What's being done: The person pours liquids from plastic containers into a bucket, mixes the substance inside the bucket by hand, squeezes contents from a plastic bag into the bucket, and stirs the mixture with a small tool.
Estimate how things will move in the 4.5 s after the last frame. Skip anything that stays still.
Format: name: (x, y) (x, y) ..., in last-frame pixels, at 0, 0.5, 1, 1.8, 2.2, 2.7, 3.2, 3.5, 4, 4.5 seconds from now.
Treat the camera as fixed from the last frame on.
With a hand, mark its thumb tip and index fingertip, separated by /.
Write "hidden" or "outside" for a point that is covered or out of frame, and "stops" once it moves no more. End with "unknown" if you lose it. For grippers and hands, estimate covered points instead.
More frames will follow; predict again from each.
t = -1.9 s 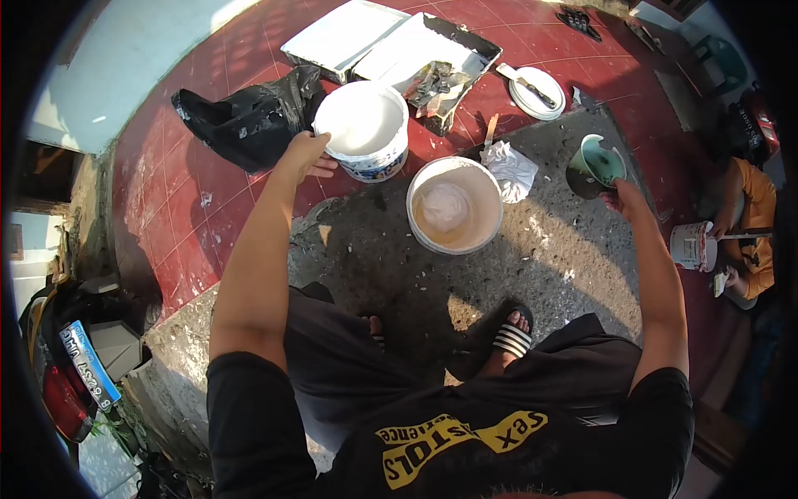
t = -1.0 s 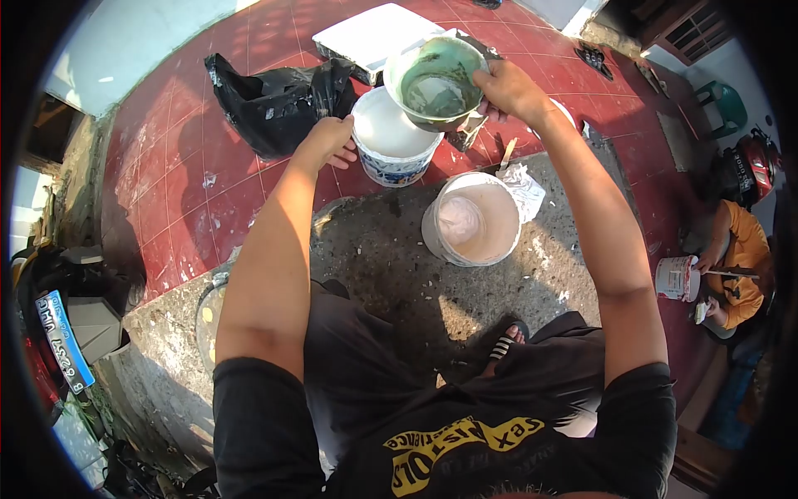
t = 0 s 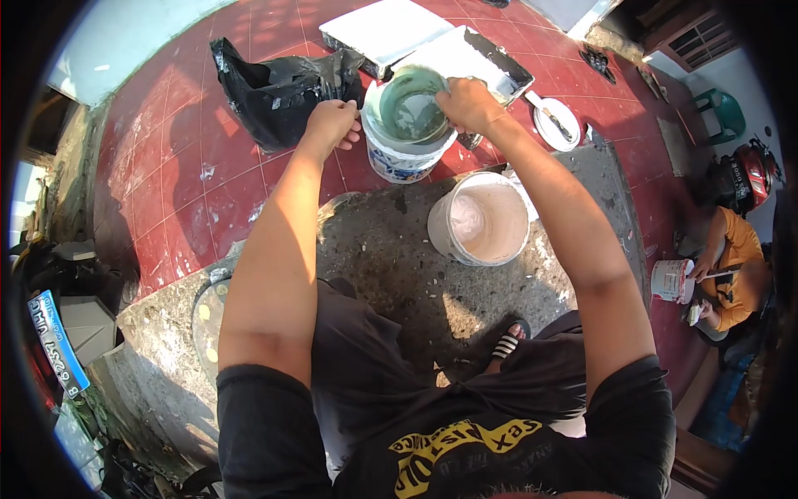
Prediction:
green plastic water dipper: (409, 106) (413, 92) (430, 94) (381, 234) (383, 237) (483, 232) (564, 209) (559, 212) (548, 211) (552, 215)
left hand: (355, 102)/(358, 116) (357, 102)/(357, 117) (366, 110)/(361, 129) (352, 111)/(344, 127) (366, 116)/(353, 135) (337, 102)/(330, 125) (328, 110)/(323, 125) (325, 104)/(320, 119) stops
right hand: (442, 96)/(450, 111) (452, 83)/(458, 105) (470, 86)/(472, 103) (412, 246)/(415, 243) (408, 250)/(413, 248) (534, 226)/(530, 208) (601, 213)/(598, 183) (594, 208)/(590, 181) (580, 204)/(573, 177) (580, 207)/(575, 181)

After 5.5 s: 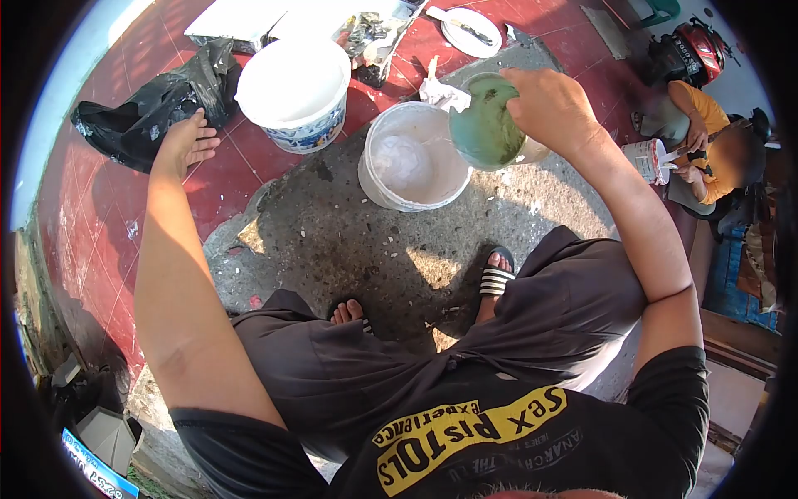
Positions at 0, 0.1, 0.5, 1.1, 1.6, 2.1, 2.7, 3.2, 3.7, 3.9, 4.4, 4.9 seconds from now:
green plastic water dipper: (493, 121) (493, 121) (494, 120) (491, 120) (490, 114) (492, 112) (413, 146) (306, 228) (320, 211) (322, 215) (328, 231) (328, 231)
white paint bucket with blue label: (294, 94) (294, 94) (294, 94) (294, 94) (294, 94) (294, 94) (294, 94) (294, 94) (296, 94) (297, 94) (272, 113) (255, 132)
left hand: (203, 107)/(207, 123) (203, 106)/(207, 122) (202, 106)/(206, 122) (202, 107)/(207, 122) (201, 107)/(206, 122) (210, 92)/(216, 108) (245, 85)/(242, 98) (254, 87)/(251, 96) (255, 94)/(250, 84) (255, 92)/(254, 88) (230, 120)/(234, 114) (211, 136)/(214, 131)
right hand: (524, 101)/(510, 77) (519, 97)/(520, 88) (519, 97)/(520, 88) (520, 97)/(506, 75) (531, 92)/(518, 73) (532, 90)/(521, 68) (474, 136)/(460, 130) (339, 234)/(340, 223) (344, 227)/(351, 211) (345, 234)/(355, 226) (340, 258)/(363, 263) (287, 92)/(302, 97)

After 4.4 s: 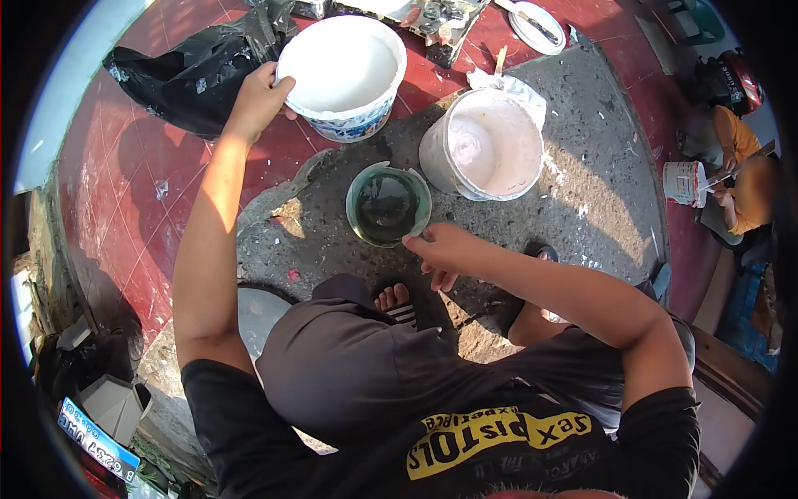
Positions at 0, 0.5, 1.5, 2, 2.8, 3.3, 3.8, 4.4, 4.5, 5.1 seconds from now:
white paint bucket with blue label: (343, 77) (322, 95) (334, 103) (344, 121) (350, 128) (349, 127) (351, 129) (353, 129) (352, 129) (349, 93)
left hand: (295, 79)/(297, 74) (270, 93)/(271, 89) (270, 103)/(270, 83) (280, 122)/(275, 95) (286, 128)/(283, 102) (285, 126)/(285, 99) (288, 128)/(288, 101) (291, 128)/(293, 102) (290, 123)/(292, 96) (293, 83)/(293, 66)
right hand: (404, 241)/(422, 248) (367, 56)/(376, 66) (392, 93)/(396, 88) (404, 122)/(400, 117) (412, 134)/(408, 125) (409, 135)/(405, 126) (410, 139)/(406, 122) (412, 143)/(407, 127) (413, 140)/(409, 128) (400, 91)/(398, 97)

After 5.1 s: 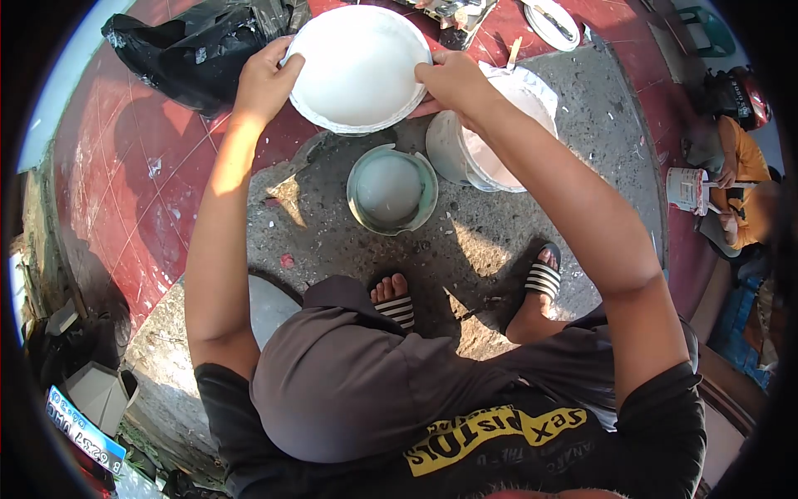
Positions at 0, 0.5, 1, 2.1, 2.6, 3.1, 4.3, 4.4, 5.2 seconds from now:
green plastic water dipper: (391, 190) (391, 190) (391, 190) (547, 234) (614, 173) (606, 156) (600, 164) stops
white paint bucket with blue label: (358, 70) (356, 57) stops
white mixing bucket with pinkish interior: (484, 145) (484, 145) (484, 145) (484, 145) (484, 145) (484, 145) (484, 145) (484, 145) (580, 125)
left hand: (299, 54)/(301, 38) (305, 27)/(310, 20) outside/(277, 9) (241, 33)/(241, 45) (241, 35)/(242, 48) (246, 35)/(245, 46) (516, 99)/(480, 102) (484, 103)/(443, 93) (503, 115)/(489, 94)
right hand: (415, 68)/(411, 76) (414, 44)/(435, 57) (422, 204)/(440, 188) (620, 229)/(599, 243) (657, 173)/(654, 190) (640, 146)/(649, 164) (595, 126)/(586, 108) (570, 74)/(559, 52) (553, 47)/(552, 43)

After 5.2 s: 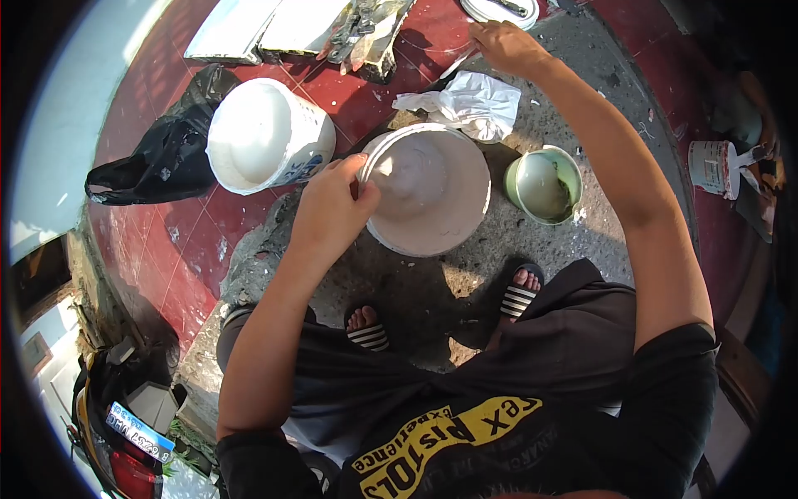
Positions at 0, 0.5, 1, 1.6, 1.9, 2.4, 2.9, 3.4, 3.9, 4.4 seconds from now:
white mixing bucket with pinkish interior: (424, 190) (435, 199) (438, 205) stops
small wooden stirring stick: (455, 66) (454, 214) hidden hidden hidden hidden hidden hidden hidden hidden
left hand: (372, 182)/(363, 157) (393, 191)/(381, 162) (397, 199)/(387, 165) (399, 200)/(390, 171) stops
right hand: (480, 41)/(479, 36) (503, 213)/(490, 193) (449, 214)/(439, 203) (436, 206)/(436, 200) (440, 197)/(436, 190) (438, 208)/(434, 199) (439, 187)/(434, 179) (425, 206)/(420, 198) (434, 217)/(432, 209) (426, 203)/(422, 198)

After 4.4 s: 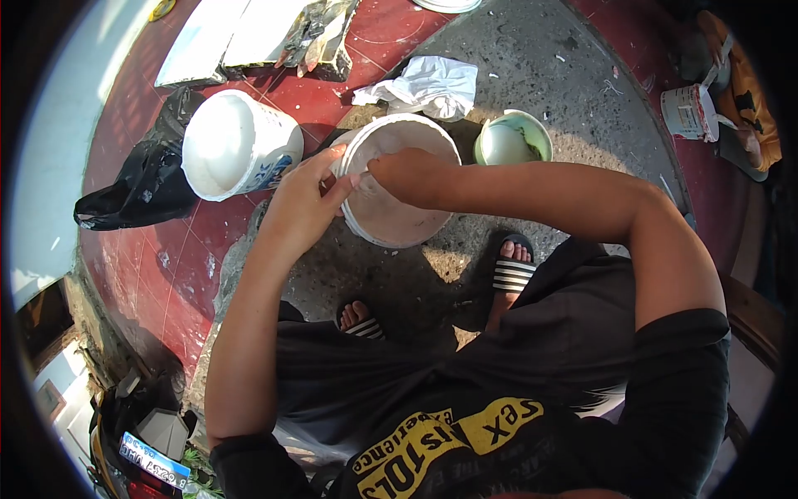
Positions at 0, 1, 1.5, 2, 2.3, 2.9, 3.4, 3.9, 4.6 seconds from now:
white mixing bucket with pinkish interior: (397, 181) (396, 180) (396, 180) (395, 182) (395, 181) (395, 181) (397, 180) (391, 182) (372, 188)
left hand: (356, 178)/(344, 155) (357, 179)/(345, 157) (357, 179)/(346, 159) (356, 183)/(344, 155) (358, 180)/(344, 152) (352, 178)/(342, 152) (353, 179)/(344, 152) (339, 177)/(333, 155) (347, 168)/(351, 140)
right hand: (393, 184)/(389, 180) (392, 177)/(390, 171) (399, 193)/(398, 188) (410, 180)/(408, 175) (404, 189)/(400, 182) (396, 172)/(394, 163) (391, 188)/(385, 179) (399, 183)/(393, 175) (407, 179)/(405, 171)

